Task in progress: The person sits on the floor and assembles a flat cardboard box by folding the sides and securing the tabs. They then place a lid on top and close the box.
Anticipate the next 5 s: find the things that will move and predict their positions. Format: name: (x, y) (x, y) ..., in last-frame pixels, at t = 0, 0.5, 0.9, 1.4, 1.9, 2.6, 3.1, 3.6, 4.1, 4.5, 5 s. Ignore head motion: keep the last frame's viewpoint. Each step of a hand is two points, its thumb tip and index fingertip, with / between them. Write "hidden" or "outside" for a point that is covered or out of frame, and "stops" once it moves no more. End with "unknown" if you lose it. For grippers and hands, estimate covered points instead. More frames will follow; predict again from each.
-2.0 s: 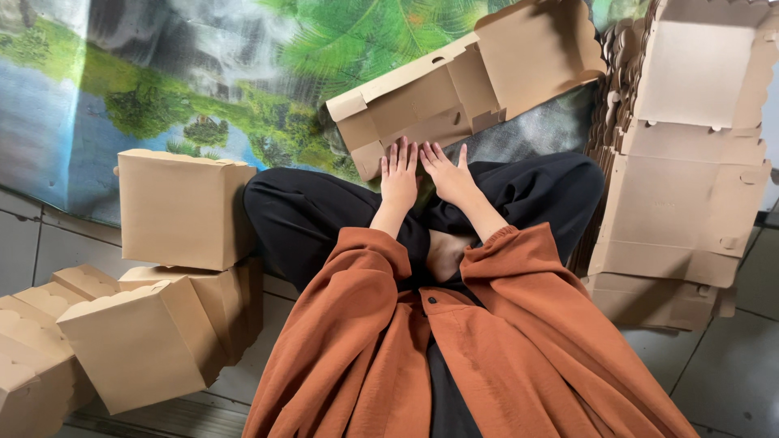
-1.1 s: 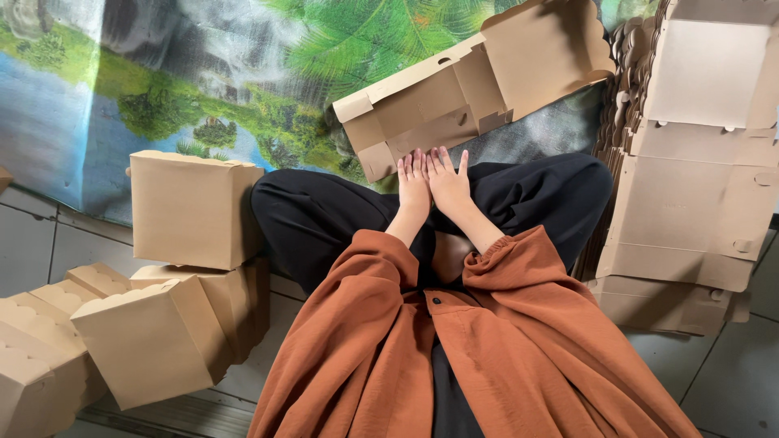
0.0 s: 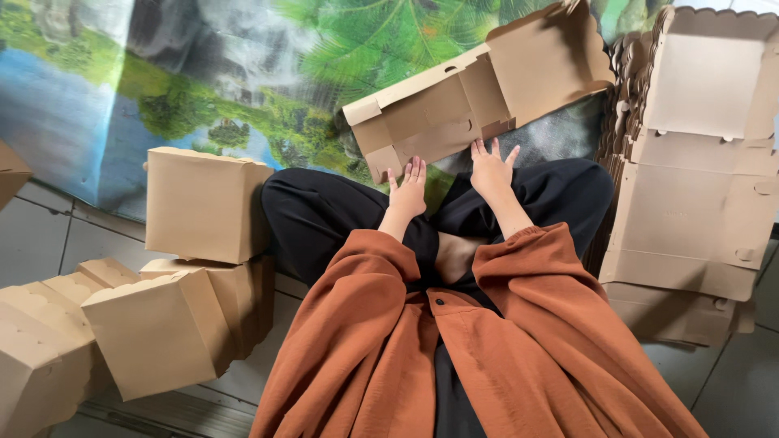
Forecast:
brown cardboard box with scalloped hinged lid: (482, 92) (478, 95) (478, 95) (478, 95) (476, 94) (480, 99) (426, 72) (425, 77) (437, 70) stops
left hand: (413, 202)/(422, 162) (419, 201)/(426, 203) (419, 200)/(421, 198) (407, 200)/(405, 189) (389, 179)/(394, 170) (419, 199)/(424, 192) (452, 217)/(460, 199) (393, 152)/(376, 143) (404, 152)/(406, 148) (403, 151)/(403, 147) (398, 147)/(400, 143)
right hand: (484, 171)/(474, 143) (472, 177)/(470, 193) (474, 186)/(472, 201) (469, 193)/(465, 204) (459, 201)/(452, 212) (444, 168)/(467, 153) (439, 155)/(470, 132) (416, 194)/(408, 188) (447, 177)/(431, 168) (421, 194)/(428, 183) (431, 181)/(440, 179)

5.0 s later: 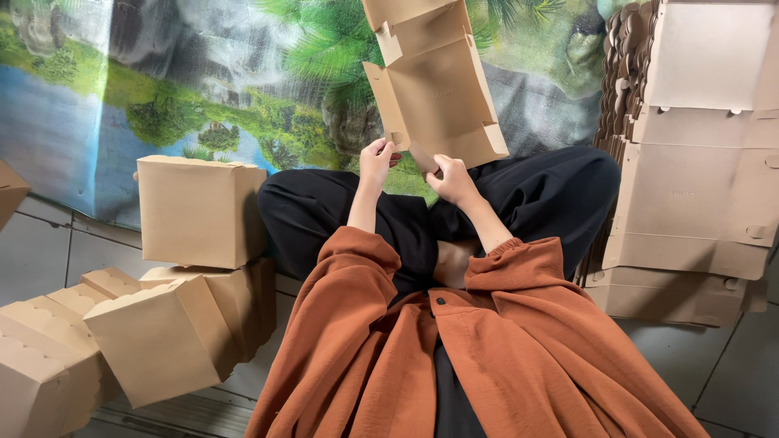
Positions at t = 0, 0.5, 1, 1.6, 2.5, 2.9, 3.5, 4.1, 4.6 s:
brown cardboard box with scalloped hinged lid: (431, 63) (431, 66) (418, 66) (414, 65) stops
left hand: (392, 143)/(394, 139) (396, 150)/(399, 146) (423, 171)/(421, 171) (420, 161)/(414, 166) (422, 164)/(418, 167) (425, 166)/(418, 170) (425, 161)/(423, 159) stops
right hand: (427, 177)/(436, 174) (438, 152)/(438, 158) (429, 153)/(433, 157) (428, 162)/(425, 156) (429, 162)/(430, 155) (428, 162)/(427, 155) (437, 156)/(432, 149) (428, 162)/(424, 150) (429, 162)/(429, 160)

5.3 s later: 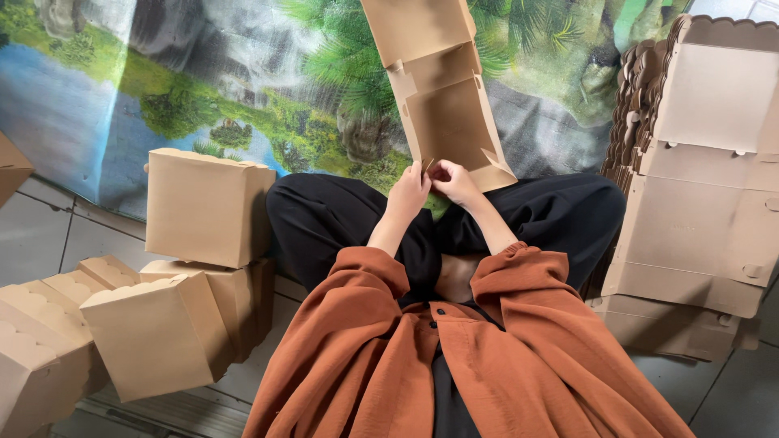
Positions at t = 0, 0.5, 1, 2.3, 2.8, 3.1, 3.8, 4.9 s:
brown cardboard box with scalloped hinged lid: (438, 82) (440, 83) (443, 82) (443, 72) stops
left hand: (428, 176)/(421, 176) (422, 172)/(416, 176) (408, 169)/(404, 168) (472, 181)/(464, 181) (469, 162)/(467, 164) (469, 161)/(469, 169) (472, 158)/(472, 166) (477, 163)/(475, 154)
right hand: (427, 182)/(425, 172) (429, 178)/(425, 168) (489, 151)/(506, 139) (491, 159)/(493, 152) (492, 160)/(492, 152) (493, 158)/(493, 151) (478, 161)/(490, 148) (476, 159)/(491, 148)

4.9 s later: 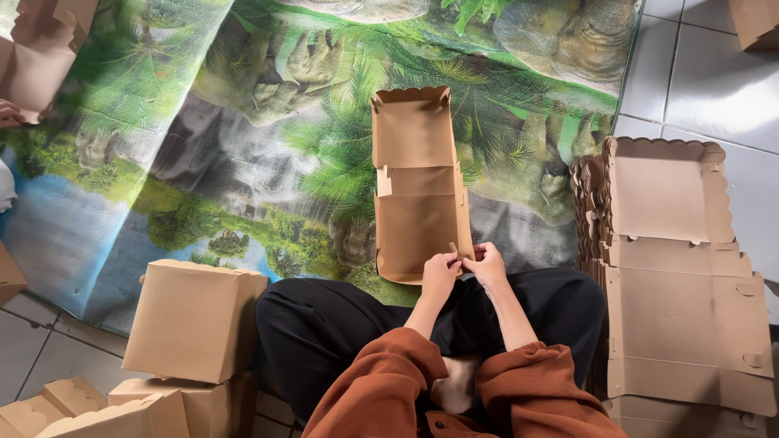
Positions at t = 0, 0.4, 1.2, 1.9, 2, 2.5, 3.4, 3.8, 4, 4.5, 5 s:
left hand: (460, 263)/(458, 255) (462, 261)/(458, 253) (453, 264)/(454, 260) (438, 254)/(440, 247) (407, 246)/(409, 235) (384, 263)/(374, 255) (385, 275)/(381, 260) (389, 269)/(382, 260) (392, 254)/(370, 241) (381, 223)/(375, 205) (371, 212)/(369, 203)
right hand: (459, 259)/(471, 249) (458, 257)/(464, 250) (455, 258)/(466, 261) (459, 263)/(467, 259) (464, 262)/(471, 262) (460, 258)/(470, 252) (470, 260)/(465, 244) (456, 254)/(472, 228) (465, 244)/(461, 230) (391, 190)/(388, 184) (387, 192)/(382, 183)

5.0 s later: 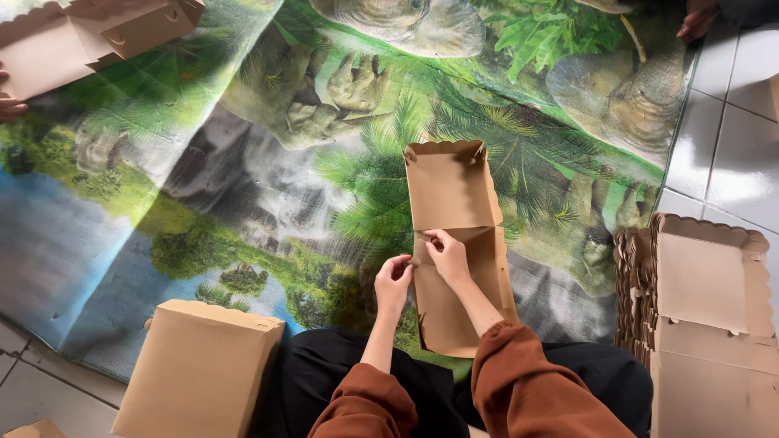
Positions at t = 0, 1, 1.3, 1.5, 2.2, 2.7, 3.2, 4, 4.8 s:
right hand: (428, 244)/(424, 233) (427, 273)/(429, 267) (422, 274)/(425, 270) (422, 275)/(425, 271) (422, 277)/(424, 274) (415, 265)/(418, 265) (415, 265)/(414, 267) (535, 300)/(525, 294) (542, 300)/(532, 295)

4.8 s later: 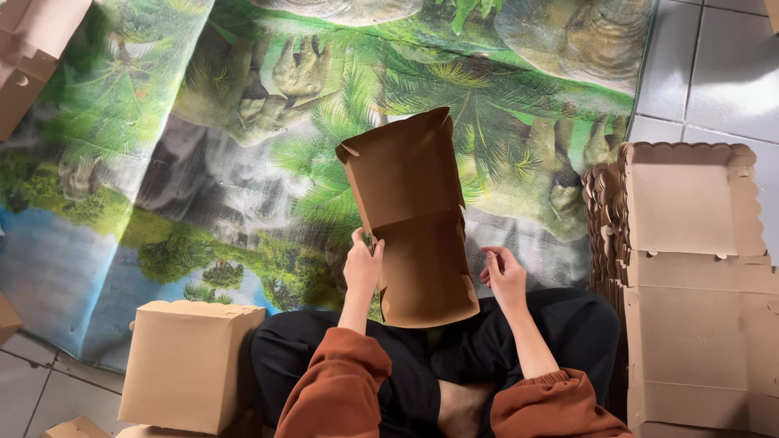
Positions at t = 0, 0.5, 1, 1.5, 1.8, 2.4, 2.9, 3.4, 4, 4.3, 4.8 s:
left hand: (380, 242)/(362, 232) (427, 270)/(424, 262) (484, 299)/(466, 251) (463, 312)/(468, 281) (463, 315)/(469, 282) (465, 319)/(474, 282) (464, 319)/(473, 288) (471, 303)/(481, 295) (455, 232)/(452, 225) (453, 240)/(449, 234) (452, 241)/(449, 236)
right hand: (492, 254)/(482, 252) (472, 237)/(471, 237) (467, 241)/(462, 232) (484, 233)/(472, 231) (482, 228)/(475, 225) (473, 236)/(477, 229) (476, 236)/(479, 240) (472, 241)/(487, 219) (469, 239)/(476, 234) stops

